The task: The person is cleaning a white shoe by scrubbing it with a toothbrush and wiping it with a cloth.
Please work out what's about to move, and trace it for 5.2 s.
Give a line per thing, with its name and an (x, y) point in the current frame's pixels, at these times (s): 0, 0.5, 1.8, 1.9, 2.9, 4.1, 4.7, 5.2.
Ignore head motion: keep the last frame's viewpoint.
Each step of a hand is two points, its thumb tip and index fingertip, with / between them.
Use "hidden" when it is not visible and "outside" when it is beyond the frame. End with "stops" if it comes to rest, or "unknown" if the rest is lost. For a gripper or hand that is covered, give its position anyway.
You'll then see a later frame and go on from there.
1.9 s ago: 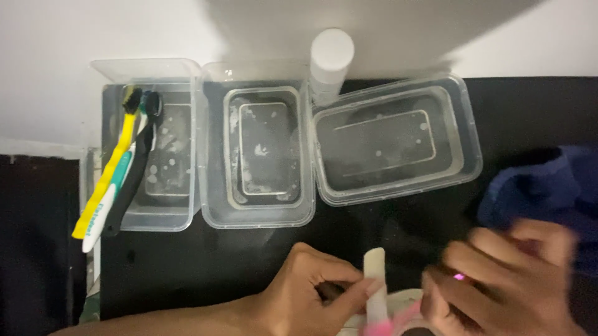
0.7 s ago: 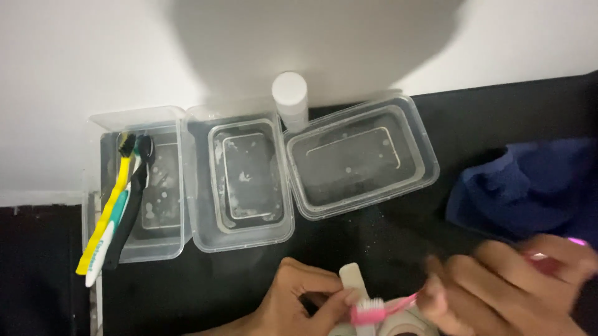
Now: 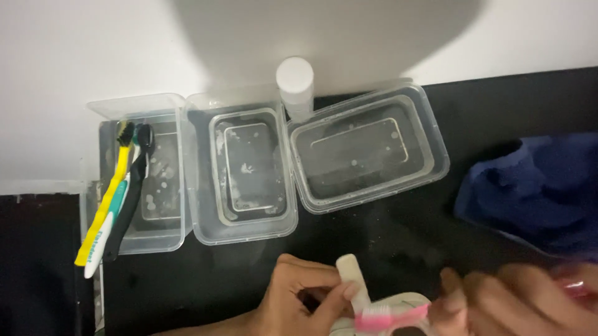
pink toothbrush: (426, 311) (431, 293) (466, 318) (435, 299) (410, 310) (426, 282) (414, 313) (430, 280)
white shoe: (385, 317) (387, 321) (381, 316) (381, 316) (382, 318) (373, 329) (365, 327) (358, 315)
left hand: (359, 283)/(345, 315) (360, 286)/(346, 315) (358, 285)/(338, 315) (359, 286)/(347, 316) (360, 285)/(351, 312) (353, 283)/(323, 318) (350, 285)/(323, 320) (341, 267)/(330, 301)
right hand: (455, 275)/(462, 292) (455, 265)/(461, 283) (490, 269)/(458, 287) (472, 269)/(452, 286) (436, 258)/(446, 292) (450, 246)/(465, 277) (437, 256)/(465, 295) (451, 250)/(439, 264)

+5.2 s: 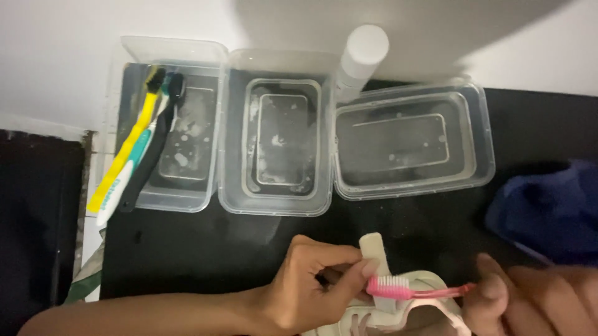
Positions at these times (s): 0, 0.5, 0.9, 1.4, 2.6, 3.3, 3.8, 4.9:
pink toothbrush: (462, 290) (446, 306) (452, 299) (455, 298) (435, 318) (454, 306) (482, 276) (452, 292)
white shoe: (388, 313) (388, 316) (389, 321) (393, 325) (392, 322) (388, 327) (398, 327) (403, 310)
left hand: (375, 262)/(356, 294) (377, 268)/(365, 298) (377, 269)/(356, 299) (383, 281)/(355, 307) (382, 277)/(346, 305) (382, 277)/(342, 308) (385, 282)/(372, 243) (397, 323)/(413, 285)
right hand: (494, 264)/(473, 276) (489, 268)/(480, 298) (500, 263)/(474, 284) (505, 266)/(490, 290) (470, 281)/(483, 307) (498, 284)/(501, 321) (474, 275)/(489, 265) (475, 254)/(477, 270)

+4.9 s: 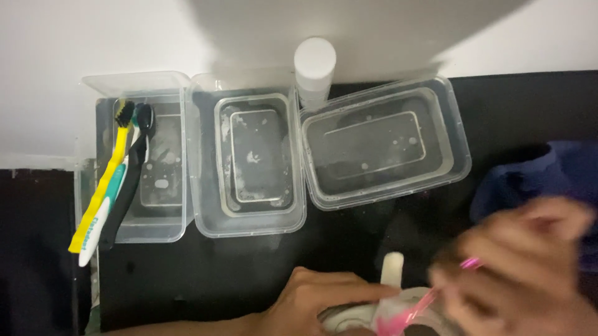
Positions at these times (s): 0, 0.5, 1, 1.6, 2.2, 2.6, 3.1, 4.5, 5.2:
pink toothbrush: (432, 295) (435, 296) (433, 302) (425, 320) (433, 272) (427, 296) (438, 280) (440, 288) (419, 323)
white shoe: (385, 317) (388, 323) (386, 326) (383, 327) (390, 324) (390, 323) (396, 325) (391, 331) (385, 330)
left hand: (379, 332)/(394, 291) outside/(399, 296) outside/(395, 292) outside/(397, 294) outside/(397, 290) outside/(394, 290) outside/(401, 287) outside/(409, 301) outside/(417, 308)
right hand: (450, 254)/(456, 269) (448, 259)/(456, 281) (454, 267)/(462, 277) (460, 269)/(469, 297) (444, 240)/(473, 277) (438, 248)/(453, 272) (439, 243)/(459, 270) (455, 243)/(472, 271) (449, 271)/(452, 292)

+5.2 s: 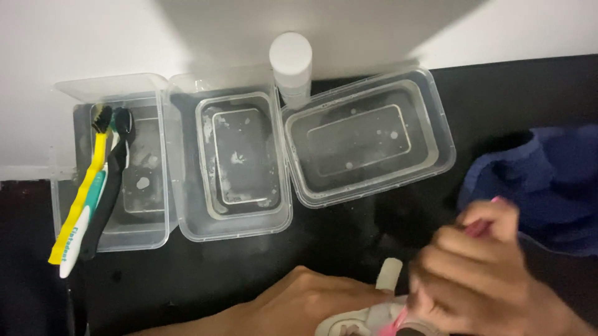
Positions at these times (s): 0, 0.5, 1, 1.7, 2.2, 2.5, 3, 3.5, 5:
pink toothbrush: (405, 314) (492, 157) (442, 179) (418, 285) (411, 299) (406, 306) (406, 300) (410, 288) (439, 260)
white shoe: (369, 323) (391, 300) (379, 317) (378, 323) (375, 320) (372, 319) (371, 321) (378, 323) (387, 314)
left hand: outside/(401, 299) (361, 328)/(392, 298) (361, 334)/(392, 303) (366, 333)/(387, 290) (364, 333)/(384, 286) (364, 333)/(388, 289) outside/(395, 283) (365, 331)/(392, 279) (370, 325)/(388, 286)
right hand: (432, 260)/(436, 280) (495, 168)/(499, 130) (470, 187)/(434, 175) (416, 245)/(440, 270) (424, 250)/(444, 277) (419, 253)/(435, 281) (416, 248)/(431, 272) (424, 253)/(438, 275) (445, 232)/(477, 262)

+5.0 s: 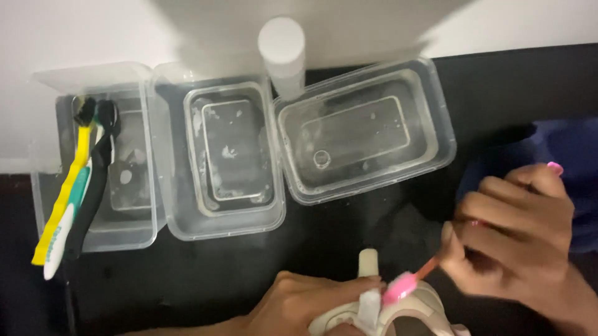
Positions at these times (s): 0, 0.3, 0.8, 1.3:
pink toothbrush: (435, 261) (429, 286) (425, 291) (413, 301)
right hand: (442, 233)/(474, 263) (441, 237)/(474, 269) (435, 242)/(451, 255) (423, 249)/(448, 269)

